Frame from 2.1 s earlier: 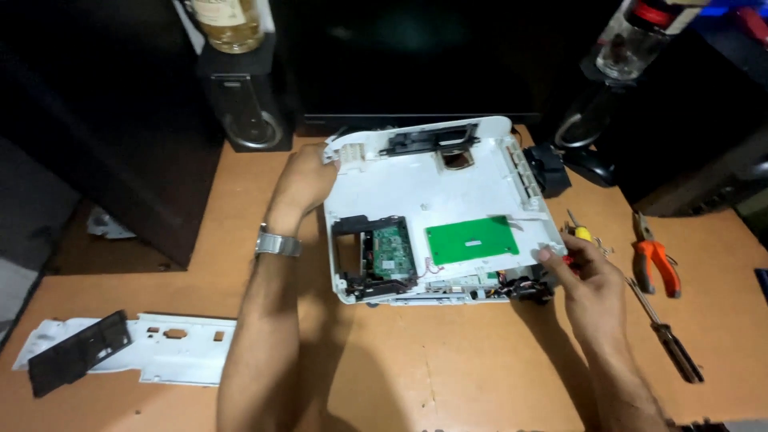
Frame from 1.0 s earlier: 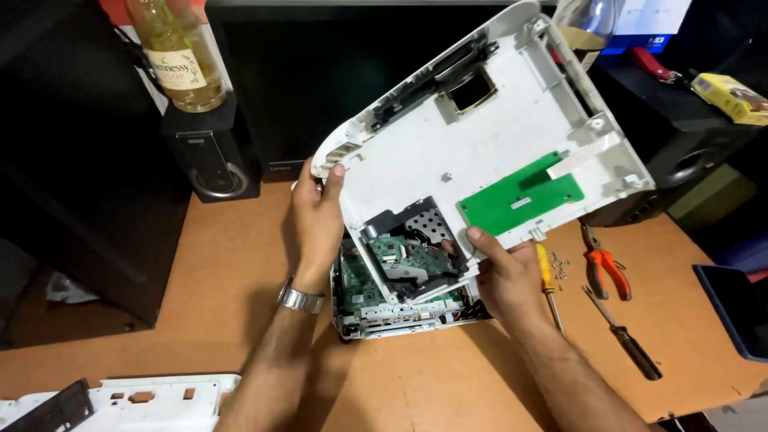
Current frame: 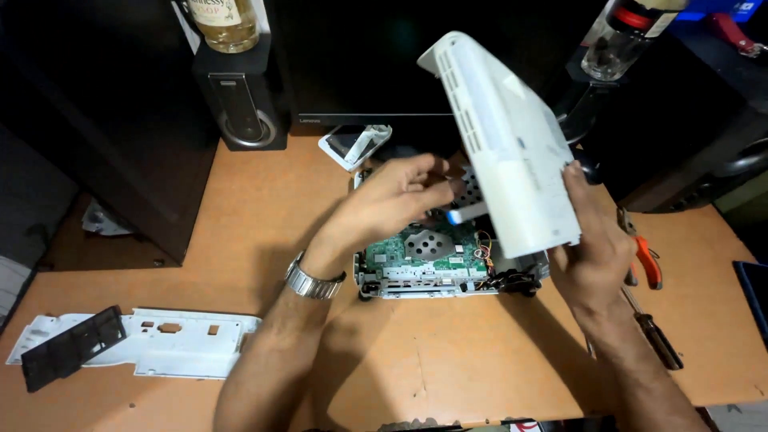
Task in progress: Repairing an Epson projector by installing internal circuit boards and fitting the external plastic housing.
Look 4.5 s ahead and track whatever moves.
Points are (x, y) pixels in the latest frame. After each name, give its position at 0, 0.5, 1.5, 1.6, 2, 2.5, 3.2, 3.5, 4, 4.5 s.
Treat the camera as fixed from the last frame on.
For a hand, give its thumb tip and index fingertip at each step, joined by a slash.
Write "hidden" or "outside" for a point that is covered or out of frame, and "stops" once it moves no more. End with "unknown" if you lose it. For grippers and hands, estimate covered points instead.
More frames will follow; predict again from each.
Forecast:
white Epson projector top cover: (510, 150) (507, 173) (495, 203) (495, 205) (498, 205) (492, 198) stops
white ribbon cable with blue tip: (468, 212) (438, 224) (395, 241) (396, 242) (397, 244) (395, 241) (386, 230) (390, 230) stops
left hand: (455, 191)/(458, 186) (437, 225)/(438, 215) (368, 238)/(380, 229) (368, 237)/(381, 229) (369, 240)/(378, 232) (374, 237)/(384, 227) (360, 226)/(376, 218) (369, 228)/(381, 220) (369, 229)/(381, 216) (379, 231)/(384, 209)
right hand: (547, 215)/(573, 175) (560, 222)/(542, 185) (538, 255)/(501, 211) (540, 257)/(498, 213) (541, 285)/(505, 214) (525, 244)/(494, 222) (522, 244)/(484, 215) (513, 264)/(491, 220) (493, 277)/(490, 217) (392, 244)/(384, 227)

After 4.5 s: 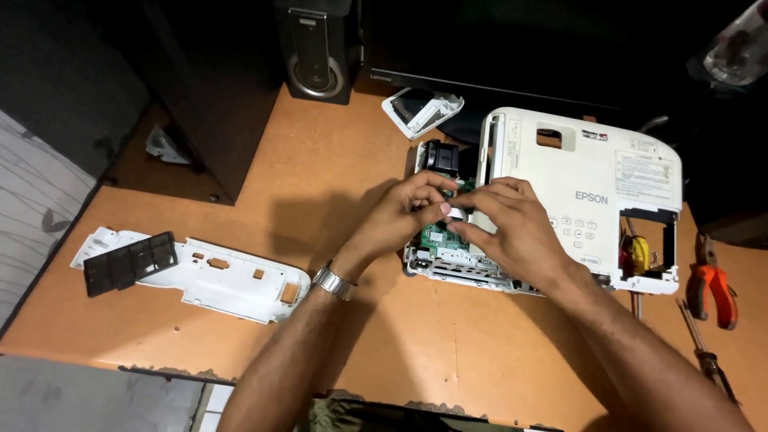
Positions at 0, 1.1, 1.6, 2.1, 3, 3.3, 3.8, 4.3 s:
left hand: (449, 209)/(457, 187) (427, 224)/(427, 211) (432, 228)/(428, 209) (427, 227)/(426, 214) (427, 232)/(425, 213) (427, 231)/(425, 214) (422, 225)/(426, 211) (420, 227)/(425, 212)
right hand: (457, 225)/(453, 206) (445, 217)/(444, 210) (449, 215)/(447, 207) (450, 212)/(448, 206) (451, 211)/(451, 206) (449, 214)/(449, 208) stops

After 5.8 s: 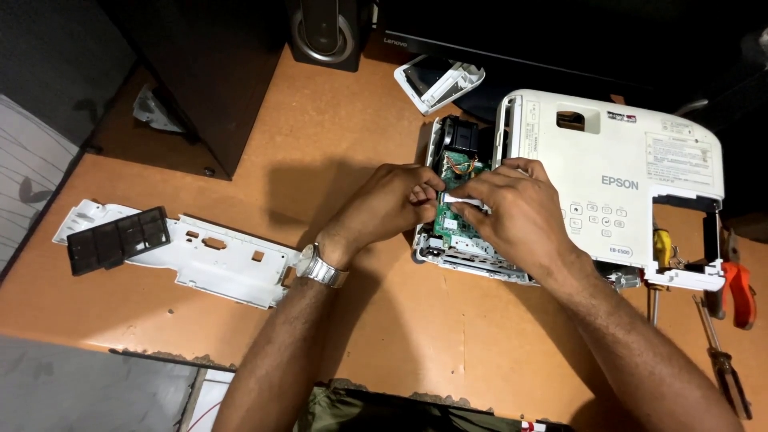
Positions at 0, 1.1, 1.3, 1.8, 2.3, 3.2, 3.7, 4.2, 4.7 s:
left hand: (435, 210)/(438, 194) (437, 212)/(436, 198) (437, 212)/(436, 199) (435, 205)/(437, 194) (435, 196)/(438, 190) (439, 198)/(438, 187) (441, 197)/(438, 189) (443, 194)/(437, 187) (441, 200)/(435, 188)

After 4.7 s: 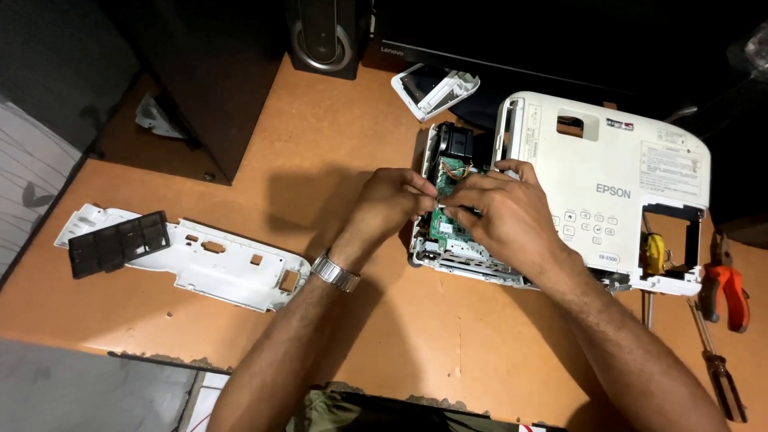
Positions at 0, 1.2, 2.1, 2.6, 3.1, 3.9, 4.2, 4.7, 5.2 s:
white Epson projector top cover: (601, 191) (601, 191) (601, 191) (603, 191) (603, 180) (538, 189) (538, 193) stops
white ribbon cable with blue tip: (442, 205) (442, 205) (474, 205) hidden hidden hidden hidden hidden hidden
left hand: (436, 204)/(430, 192) (430, 204)/(426, 187) (460, 179)/(467, 165) (516, 185)/(499, 161) (500, 172)/(485, 148) (454, 184)/(438, 162) (463, 185)/(446, 163) (451, 186)/(436, 168) (451, 190)/(432, 169)
right hand: (450, 212)/(450, 211) (451, 211)/(451, 209) (744, 185)/outside (706, 213)/(698, 199) (724, 211)/(725, 186) (641, 213)/(654, 192) (629, 217)/(645, 197) (628, 218)/(641, 197) (625, 226)/(644, 198)

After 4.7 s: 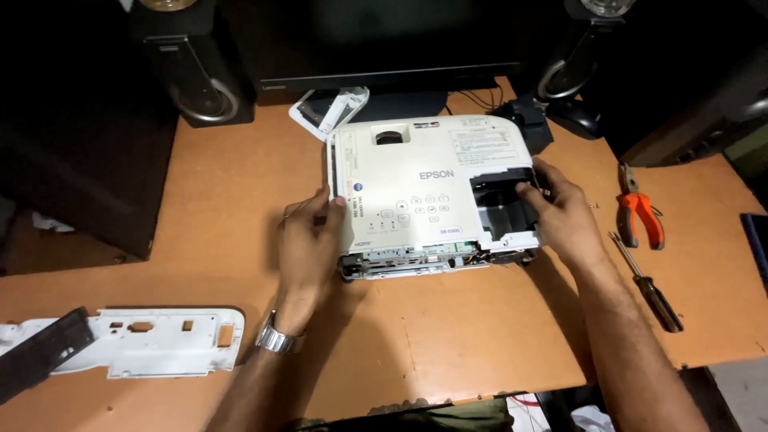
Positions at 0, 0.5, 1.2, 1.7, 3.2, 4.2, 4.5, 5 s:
left hand: (343, 200)/(332, 185) (345, 204)/(329, 187) (345, 207)/(324, 189) (341, 207)/(321, 187) (361, 209)/(323, 182) stops
right hand: (514, 181)/(525, 157) (515, 188)/(528, 157) (524, 185)/(532, 153) (522, 187)/(535, 151) (468, 203)/(478, 222) (469, 208)/(474, 212) (458, 202)/(471, 212) (463, 200)/(477, 204)

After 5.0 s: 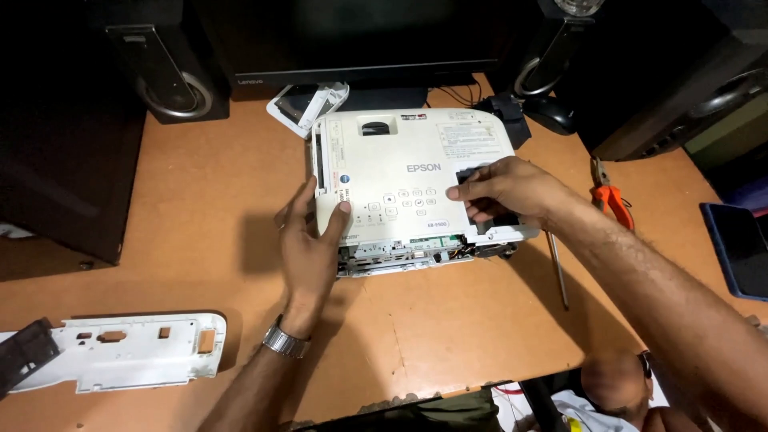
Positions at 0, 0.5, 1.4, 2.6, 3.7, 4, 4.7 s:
left hand: (345, 207)/(309, 177) (343, 210)/(309, 180) (334, 180)/(310, 162) (379, 198)/(320, 171) (364, 201)/(318, 170) (370, 204)/(324, 172) (395, 224)/(318, 169)
right hand: (448, 196)/(461, 200) (440, 199)/(458, 203) (494, 156)/(491, 150) (503, 161)/(500, 152) (509, 168)/(501, 153) (507, 172)/(502, 153) (500, 218)/(494, 167)

